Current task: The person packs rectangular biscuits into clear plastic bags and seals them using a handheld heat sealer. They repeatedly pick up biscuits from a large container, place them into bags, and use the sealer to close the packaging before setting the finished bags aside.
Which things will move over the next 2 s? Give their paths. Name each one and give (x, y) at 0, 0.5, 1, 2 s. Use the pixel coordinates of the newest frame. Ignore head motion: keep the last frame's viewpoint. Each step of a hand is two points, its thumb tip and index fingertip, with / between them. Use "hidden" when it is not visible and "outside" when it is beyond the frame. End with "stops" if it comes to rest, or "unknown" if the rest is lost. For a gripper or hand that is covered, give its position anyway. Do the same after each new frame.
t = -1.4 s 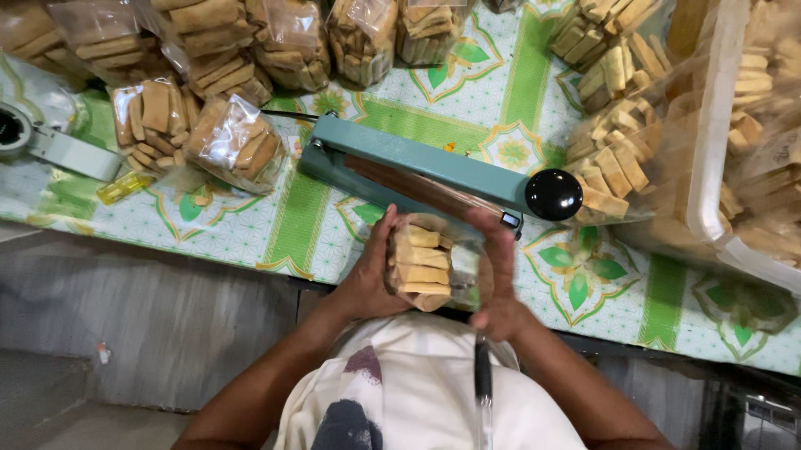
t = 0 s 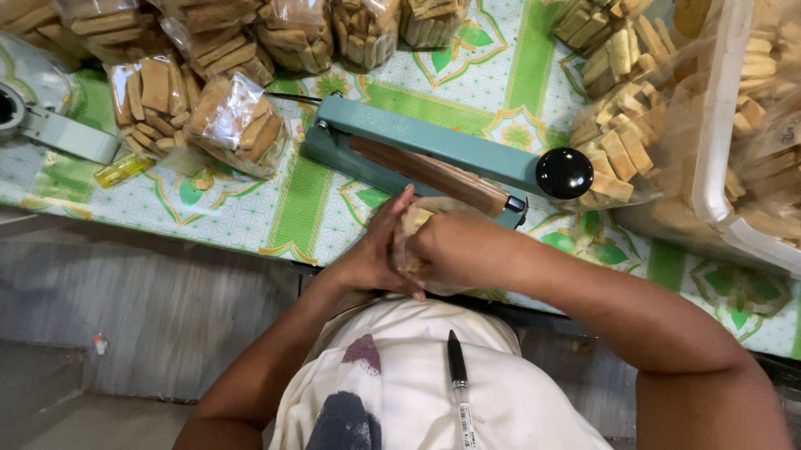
clear plastic bag of biscuits: (423, 245) (421, 246) (432, 249) (449, 255)
left hand: (417, 301)/(408, 190) (428, 299)/(409, 190) (433, 300)/(394, 194) (456, 297)/(415, 201)
right hand: (415, 273)/(415, 262) (426, 265)/(426, 232) (531, 235)/(515, 220) (491, 256)/(470, 222)

